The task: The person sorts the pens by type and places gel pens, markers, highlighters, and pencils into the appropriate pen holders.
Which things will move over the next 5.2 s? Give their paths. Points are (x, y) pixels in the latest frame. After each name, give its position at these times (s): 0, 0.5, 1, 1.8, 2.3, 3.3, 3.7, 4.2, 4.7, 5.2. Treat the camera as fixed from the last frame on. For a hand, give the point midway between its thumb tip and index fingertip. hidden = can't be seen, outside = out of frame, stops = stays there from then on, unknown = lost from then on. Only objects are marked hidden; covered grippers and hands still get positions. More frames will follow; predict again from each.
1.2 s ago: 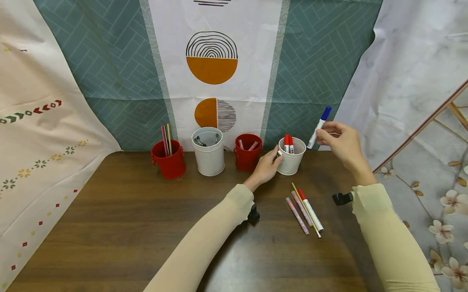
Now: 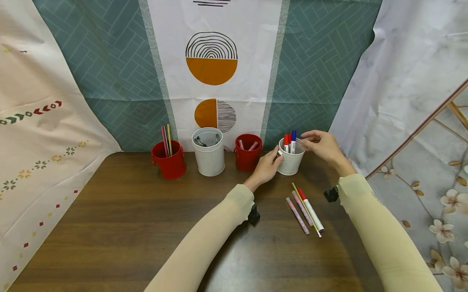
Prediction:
pink highlighter: (298, 216) (298, 216) (298, 216) (296, 216) (294, 210) (292, 189) (291, 187) (291, 185) (290, 182) (287, 175)
left hand: (278, 150) (278, 150) (278, 150) (279, 150) (278, 150) (273, 151) (263, 146) (241, 142) (236, 147) (236, 148)
right hand: (300, 139) (302, 153) (298, 189) (290, 213) (290, 206) (290, 186) (289, 185) (287, 182) (287, 178) (285, 172)

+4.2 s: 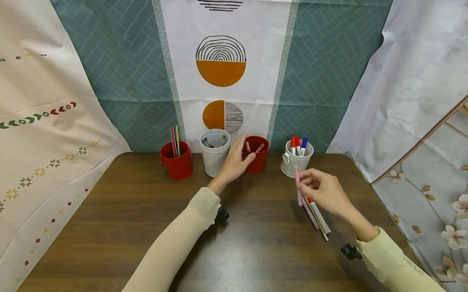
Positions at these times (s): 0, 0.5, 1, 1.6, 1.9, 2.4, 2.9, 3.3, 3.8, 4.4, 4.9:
pink highlighter: (298, 187) (297, 183) (294, 176) (282, 151) (273, 137) (261, 138) (250, 147) stops
pink highlighter: (310, 215) (310, 215) (310, 215) (310, 215) (310, 215) (310, 215) (310, 215) (310, 215) (310, 215) (305, 209) (301, 210)
right hand: (295, 183) (294, 179) (292, 173) (280, 150) (272, 137) (260, 134) (258, 140) (279, 150) (304, 191) (303, 207) (300, 212)

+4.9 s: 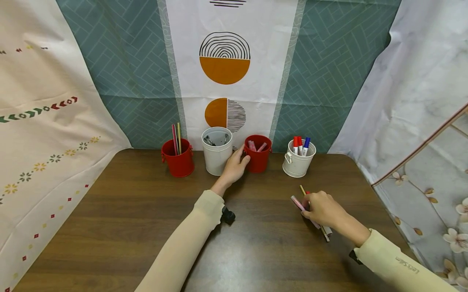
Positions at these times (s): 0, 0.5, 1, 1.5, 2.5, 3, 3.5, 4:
pink highlighter: (305, 212) (300, 208) (289, 184) (281, 161) (262, 136) (255, 146) hidden hidden
right hand: (301, 212) (298, 207) (287, 185) (280, 163) (260, 131) (258, 138) (273, 140) (299, 173)

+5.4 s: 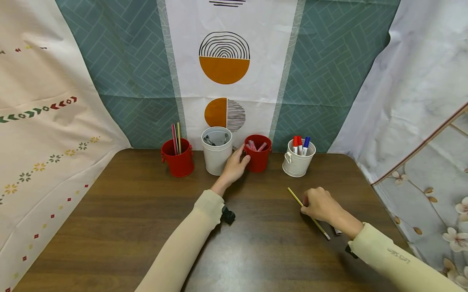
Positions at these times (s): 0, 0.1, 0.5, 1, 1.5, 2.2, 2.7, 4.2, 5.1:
yellow pencil: (309, 213) (307, 213) (301, 208) (293, 189) (288, 175) (282, 168) (279, 170) (275, 170) (233, 145)
left hand: (245, 149) (245, 149) (245, 149) (245, 149) (245, 150) (238, 157) (214, 151) (160, 149) (163, 152)
right hand: (302, 210) (301, 210) (296, 204) (292, 188) (286, 174) (278, 169) (277, 171) (273, 172) (231, 146)

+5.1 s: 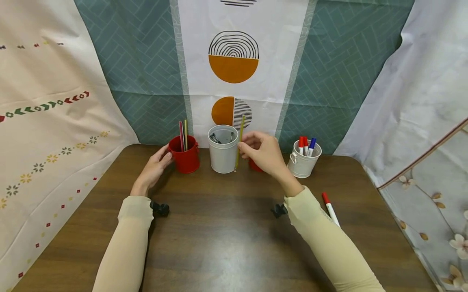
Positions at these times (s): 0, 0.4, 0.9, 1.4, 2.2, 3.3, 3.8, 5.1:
yellow pencil: (239, 144) (211, 123) (185, 122) (180, 138) (184, 136) stops
white marker with red cap: (332, 213) (332, 213) (332, 213) (332, 213) (332, 213) (332, 213) (333, 215) (319, 174)
right hand: (237, 144) (210, 122) (182, 121) (179, 132) (232, 126) (324, 196) (329, 210) (317, 174)

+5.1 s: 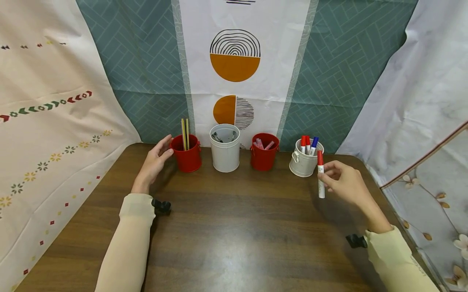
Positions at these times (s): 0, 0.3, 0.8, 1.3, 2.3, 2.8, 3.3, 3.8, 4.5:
white marker with red cap: (321, 174) (322, 166) (325, 164) (325, 164) (327, 164) (327, 163) (329, 164) (336, 149) (317, 136)
left hand: (168, 142) (167, 137) (187, 131) (238, 137) (292, 153) stops
right hand: (319, 173) (320, 166) (324, 164) (322, 164) (324, 164) (324, 164) (326, 165) (334, 150) (315, 136)

